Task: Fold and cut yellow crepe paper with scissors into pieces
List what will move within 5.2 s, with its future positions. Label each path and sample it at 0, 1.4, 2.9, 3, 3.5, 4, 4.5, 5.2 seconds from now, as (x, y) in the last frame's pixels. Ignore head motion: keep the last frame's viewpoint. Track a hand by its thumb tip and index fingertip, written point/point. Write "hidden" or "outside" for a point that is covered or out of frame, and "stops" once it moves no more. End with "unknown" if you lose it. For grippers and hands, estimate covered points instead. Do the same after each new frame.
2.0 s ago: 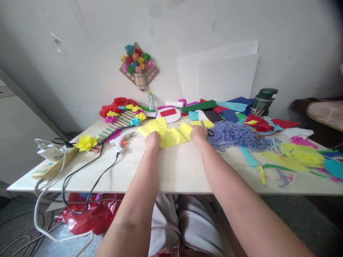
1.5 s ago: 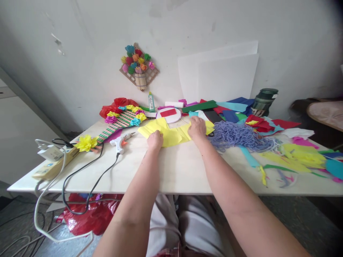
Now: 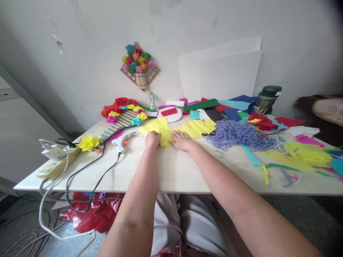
left hand: (160, 135)/(160, 137) (160, 135)/(160, 137) (160, 133)/(159, 134) (160, 133)/(159, 132) (164, 129)/(163, 127) (165, 134)/(165, 130) (167, 136)/(168, 134) (169, 137)/(169, 136)
right hand: (169, 141)/(171, 134) (177, 139)/(175, 133) (168, 141)/(168, 135) stops

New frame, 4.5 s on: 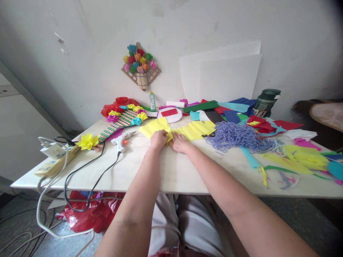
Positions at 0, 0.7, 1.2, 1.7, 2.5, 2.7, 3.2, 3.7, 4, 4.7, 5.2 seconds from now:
left hand: (167, 136)/(168, 134) (169, 137)/(169, 136) (169, 138)/(169, 136) (171, 140)/(170, 137) (173, 140)/(170, 137) (172, 141)/(170, 137) (172, 140)/(170, 138) (171, 141)/(169, 137) (169, 141)/(164, 137) (170, 137)/(170, 138) (172, 138)/(173, 139)
right hand: (168, 141)/(170, 134) (169, 141)/(172, 133) (170, 144)/(172, 132) (173, 141)/(174, 134) stops

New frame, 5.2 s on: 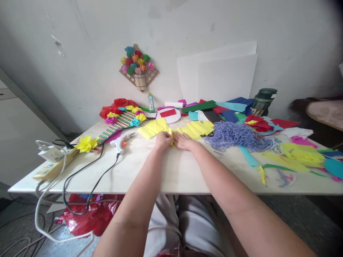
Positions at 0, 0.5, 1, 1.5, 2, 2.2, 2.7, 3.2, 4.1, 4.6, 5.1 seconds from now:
left hand: (171, 138)/(171, 140) (172, 138)/(172, 140) (172, 136)/(173, 139) (172, 137)/(174, 134) (172, 138)/(175, 140) (173, 138)/(175, 141) (176, 140)/(175, 139) (177, 140)/(173, 133) (175, 137)/(169, 138) (173, 138)/(172, 135) (174, 138)/(172, 136)
right hand: (172, 141)/(171, 134) (173, 142)/(172, 135) (172, 141)/(173, 133) (173, 141)/(173, 133) (173, 141)/(173, 133) (174, 142)/(175, 131) (181, 136)/(176, 131) (177, 137)/(172, 135) (174, 140)/(172, 136) (174, 140)/(172, 135) (177, 138)/(174, 133)

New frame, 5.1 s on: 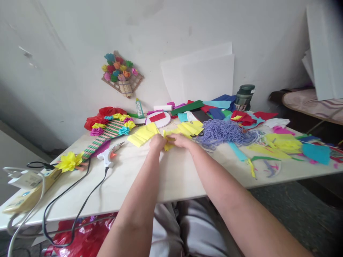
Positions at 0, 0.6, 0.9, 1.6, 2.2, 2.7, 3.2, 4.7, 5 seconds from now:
yellow crepe paper strip: (182, 129) (180, 130) (179, 130) (174, 128) (172, 126) (171, 129) stops
black-handled scissors: hidden hidden hidden hidden hidden (204, 128) hidden (180, 137) (179, 139)
right hand: (168, 142)/(165, 137) (170, 144)/(163, 138) (170, 144)/(164, 138) (174, 132)/(170, 132) (184, 133)/(181, 129) (192, 130)/(194, 129) unknown

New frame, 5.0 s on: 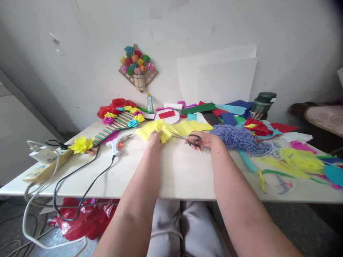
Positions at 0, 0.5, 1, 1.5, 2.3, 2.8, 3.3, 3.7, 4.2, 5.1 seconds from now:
black-handled scissors: (187, 138) (181, 137) stops
right hand: (186, 139)/(186, 144) (179, 136)/(179, 142) (179, 135)/(178, 141) (178, 136)/(178, 142) (178, 139)/(179, 142) (177, 137)/(177, 141) stops

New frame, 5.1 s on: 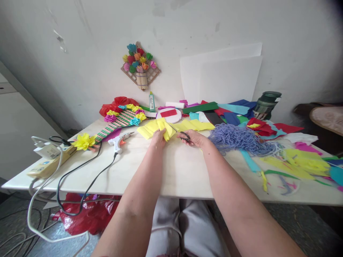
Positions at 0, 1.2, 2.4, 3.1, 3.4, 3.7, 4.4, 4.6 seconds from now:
right hand: (178, 135)/(178, 139) (178, 133)/(179, 139) (174, 136)/(180, 132) (176, 133)/(179, 139) stops

